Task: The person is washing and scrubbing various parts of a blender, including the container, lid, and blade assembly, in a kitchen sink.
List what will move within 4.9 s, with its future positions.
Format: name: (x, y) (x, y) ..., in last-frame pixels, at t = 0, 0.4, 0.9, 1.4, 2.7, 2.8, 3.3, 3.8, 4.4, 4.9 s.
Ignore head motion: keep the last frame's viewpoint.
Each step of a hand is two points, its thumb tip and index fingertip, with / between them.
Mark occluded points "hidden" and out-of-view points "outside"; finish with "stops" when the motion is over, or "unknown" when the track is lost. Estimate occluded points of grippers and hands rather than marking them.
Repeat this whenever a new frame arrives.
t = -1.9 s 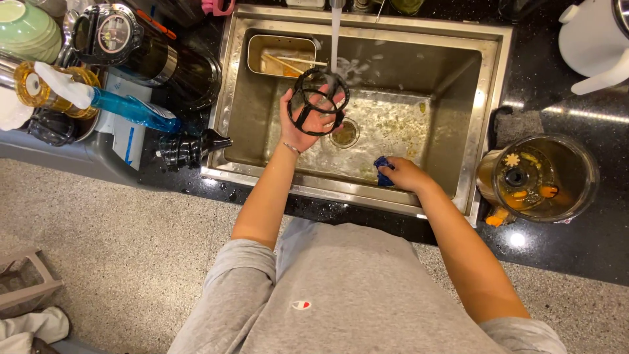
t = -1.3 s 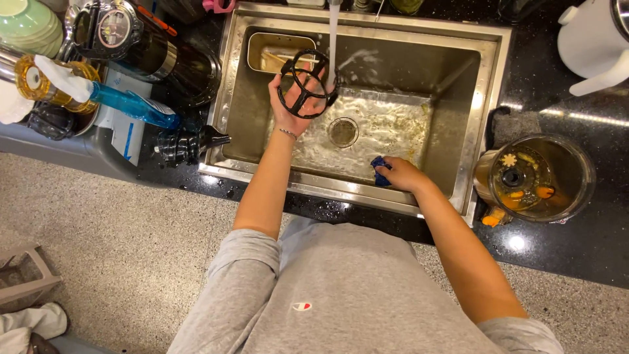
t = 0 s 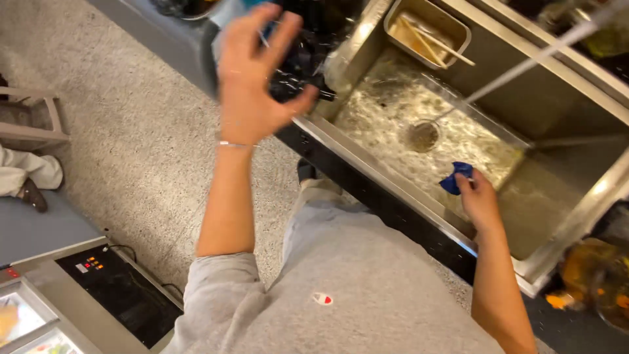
black plastic ring-shaped cage frame: (285, 57) (230, 68) (221, 88) stops
blue scrubbing cloth: (456, 178) (423, 141) (457, 158) (473, 196) (471, 206) (474, 208) (479, 208) (489, 197) (454, 151) (474, 175)
transparent blender bowl with spout: (599, 280) (599, 280) (599, 280) (599, 280) (461, 117) (443, 120) (430, 110) (420, 115) (407, 119) (425, 125)
left hand: (310, 89)/(294, 23) (257, 85)/(232, 41) (260, 103)/(260, 69) (462, 191)/(468, 185) (444, 92)/(437, 104) (431, 94)/(423, 109) (411, 93)/(410, 74) (401, 93)/(401, 76) (397, 96)/(398, 73) (418, 114)/(418, 76)
right hand: (458, 175)/(457, 173) (417, 138)/(427, 137) (449, 156)/(461, 152) (461, 200)/(482, 196) (464, 203)/(474, 199) (468, 204)/(478, 200) (473, 203)/(484, 203) (489, 181)/(487, 187) (442, 135)/(445, 140) (463, 159)/(469, 176)

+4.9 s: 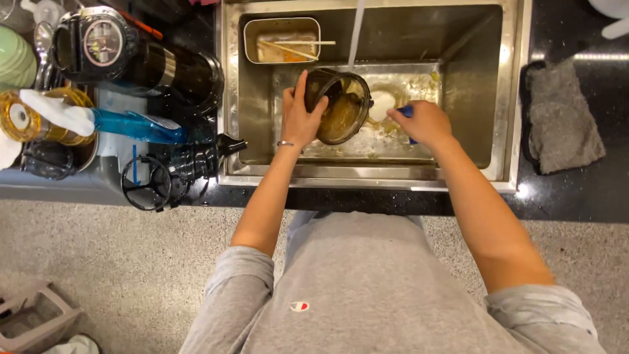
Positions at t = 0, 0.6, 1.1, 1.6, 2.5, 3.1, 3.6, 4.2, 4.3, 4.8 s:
blue scrubbing cloth: (408, 118) (442, 137) (363, 117) outside hidden hidden hidden hidden hidden hidden
transparent blender bowl with spout: (337, 106) (378, 88) (332, 101) (305, 111) (328, 93) (328, 93) (328, 95) (341, 90) (341, 91) (332, 84)
left hand: (324, 102)/(303, 72) (358, 73)/(363, 48) (320, 92)/(303, 74) (292, 103)/(279, 98) (314, 87)/(297, 73) (315, 83)/(296, 66) (317, 83)/(299, 63) (316, 83)/(308, 70) (313, 84)/(307, 73) (310, 84)/(301, 73)
right hand: (389, 112)/(405, 121) (450, 133)/(459, 132) (378, 114)/(382, 106) outside (356, 111)/(356, 111) (359, 118)/(356, 111) (344, 105)/(340, 106) (371, 95)/(384, 70) (376, 94)/(389, 71) (398, 109)/(396, 105)

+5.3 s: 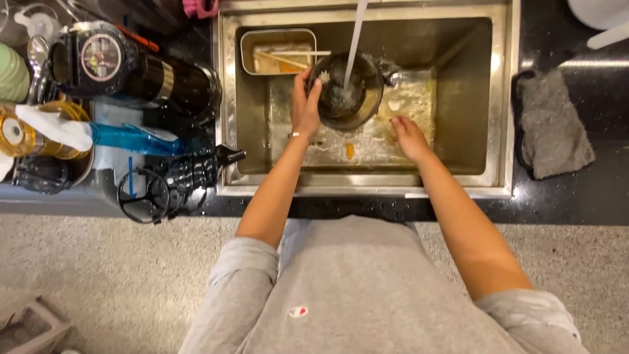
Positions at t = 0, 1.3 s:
right hand: (394, 119)/(393, 120) (321, 94)/(342, 112)

